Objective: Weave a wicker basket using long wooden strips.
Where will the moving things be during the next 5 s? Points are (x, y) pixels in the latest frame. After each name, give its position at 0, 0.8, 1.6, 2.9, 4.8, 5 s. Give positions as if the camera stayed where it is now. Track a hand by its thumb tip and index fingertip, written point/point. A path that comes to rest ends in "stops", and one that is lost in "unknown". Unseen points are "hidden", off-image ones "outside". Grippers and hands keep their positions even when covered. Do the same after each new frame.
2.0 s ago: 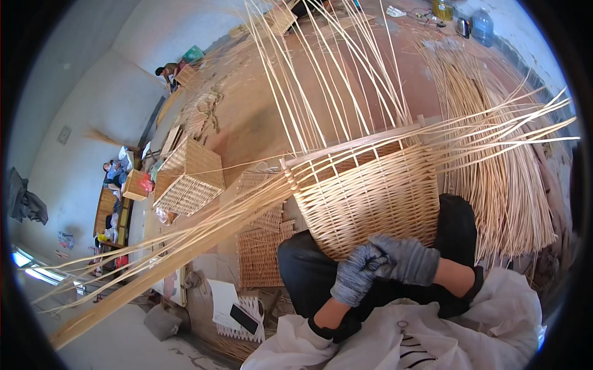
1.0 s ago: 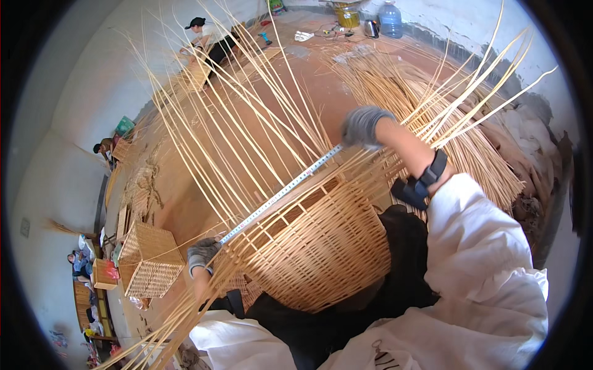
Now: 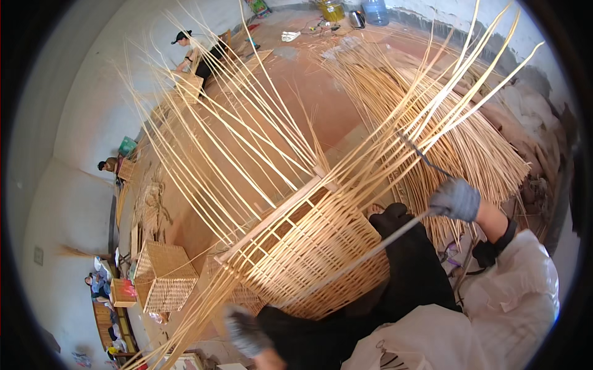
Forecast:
unfinished wicker basket: (306, 248) (303, 251) (320, 249) (320, 244) (348, 258) (352, 259)
left hand: (227, 316)/(226, 302) (330, 177)/(322, 182) (222, 334)/(223, 322) (212, 320)/(217, 294) (276, 259)/(267, 257) (277, 253)/(273, 249)
right hand: (433, 213)/(436, 206) (445, 230)/(443, 231) (293, 126)/(303, 131) (339, 126)/(353, 140) (320, 233)/(319, 230) (326, 229)/(316, 227)

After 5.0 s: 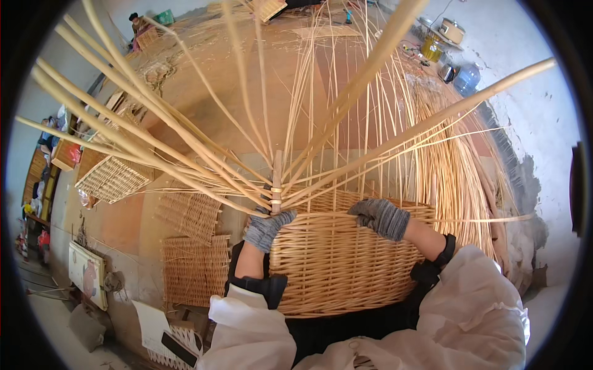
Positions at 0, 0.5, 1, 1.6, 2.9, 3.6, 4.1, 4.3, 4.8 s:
unfinished wicker basket: (347, 257) (341, 255) (342, 253) (341, 257) (331, 253) (334, 258) (339, 244) (339, 248) (332, 247)
long wicker weaving strip: (417, 218) (359, 174) (312, 142) (393, 165) (311, 155) (413, 182) (418, 178) (411, 154) (434, 162)
left hand: (291, 208)/(283, 202) (295, 210)/(287, 205) (285, 202)/(290, 203) (273, 232)/(262, 222) (287, 204)/(267, 208) (325, 234)/(296, 214) (325, 180)/(311, 172) (342, 205)/(331, 206) (350, 190)/(323, 191)
right hand: (360, 216)/(350, 209) (359, 147)/(350, 148) (318, 132)/(321, 129) (355, 183)/(347, 189) (319, 129)/(327, 114) (375, 187)/(375, 192) (379, 178)/(382, 177) (389, 166)/(390, 170) (421, 167)/(419, 155)

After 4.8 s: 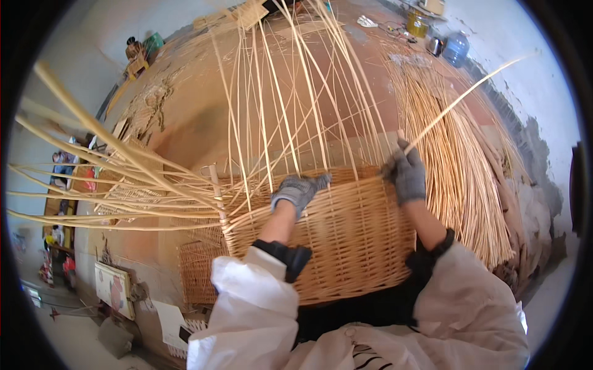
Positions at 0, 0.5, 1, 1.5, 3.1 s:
unfinished wicker basket: (322, 236) (335, 229) (327, 228) (322, 237) (315, 242)
long wicker weaving strip: (417, 139) (431, 158) (430, 161) (430, 163) (367, 174)
left hand: (331, 179)/(310, 183) (353, 155)/(347, 151) (364, 173)/(346, 175) (360, 187)/(334, 169) (245, 211)/(238, 207)
right hand: (395, 147)/(394, 135) (412, 157)/(409, 155) (397, 117)/(399, 98) (439, 156)/(437, 163) (281, 210)/(285, 197)

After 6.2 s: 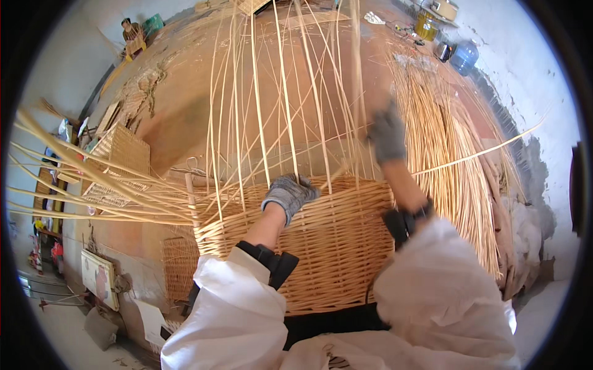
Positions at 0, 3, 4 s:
long wicker weaving strip: hidden (363, 146) (282, 171)
left hand: (321, 190)/(307, 187) (244, 204)/(241, 200) (273, 200)/(269, 198)
right hand: (380, 112)/(374, 105) (297, 200)/(277, 195) (310, 122)/(303, 116)

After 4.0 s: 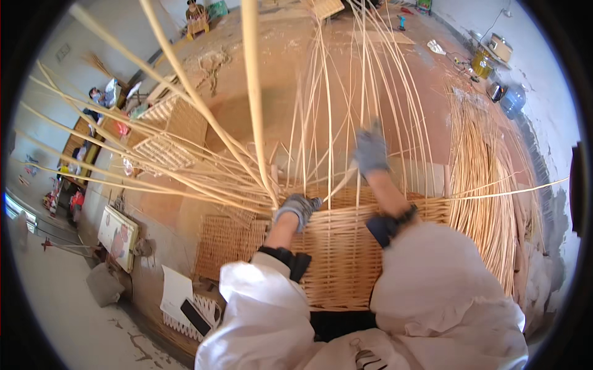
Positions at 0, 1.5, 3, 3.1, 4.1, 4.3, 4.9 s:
unfinished wicker basket: (352, 252) (363, 237) (352, 251) (359, 249) (356, 248) (343, 249) (356, 247)
long wicker weaving strip: (352, 171) (436, 147) hidden hidden hidden hidden hidden
long wicker weaving strip: hidden hidden hidden hidden (402, 179) (322, 178) (410, 177)
left hand: (335, 198)/(328, 196) (422, 223)/(414, 185) (295, 209)/(286, 198) (302, 210)/(293, 197) (314, 203)/(298, 206) (310, 192)/(303, 205) (249, 212)/(221, 210)
right hand: (386, 132)/(379, 126) (428, 163)/(425, 152) (333, 194)/(333, 191) (298, 196)/(300, 191) (382, 178)/(382, 178) (332, 140)/(332, 139) (381, 176)/(382, 175)

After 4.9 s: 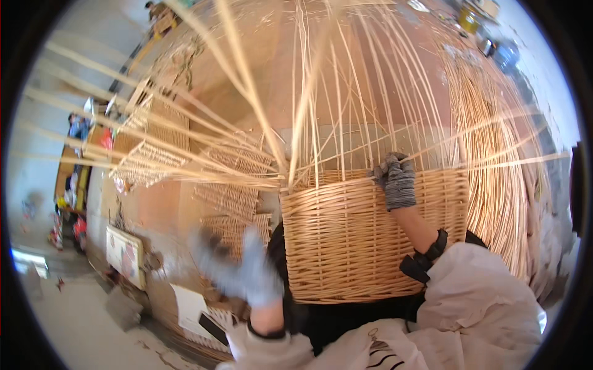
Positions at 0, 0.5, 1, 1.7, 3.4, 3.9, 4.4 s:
unfinished wicker basket: (371, 236) (366, 238) (365, 234) (365, 225) (367, 229) (368, 230) (361, 233)
long wicker weaving strip: (422, 153) (391, 161) (396, 127) (396, 127) (486, 114) (502, 145) (454, 170)
left hand: (246, 226)/(213, 229) (351, 188)/(339, 188) (343, 180)/(331, 180) (324, 181)/(320, 183) (406, 156)/(375, 163) (432, 161)/(420, 148) (450, 202)/(434, 164)
right hand: (389, 154)/(390, 152) (411, 136)/(406, 135) (376, 188)/(372, 188) (334, 174)/(364, 154) (464, 142)/(468, 124) (477, 152)/(476, 138) (477, 153)/(470, 152)

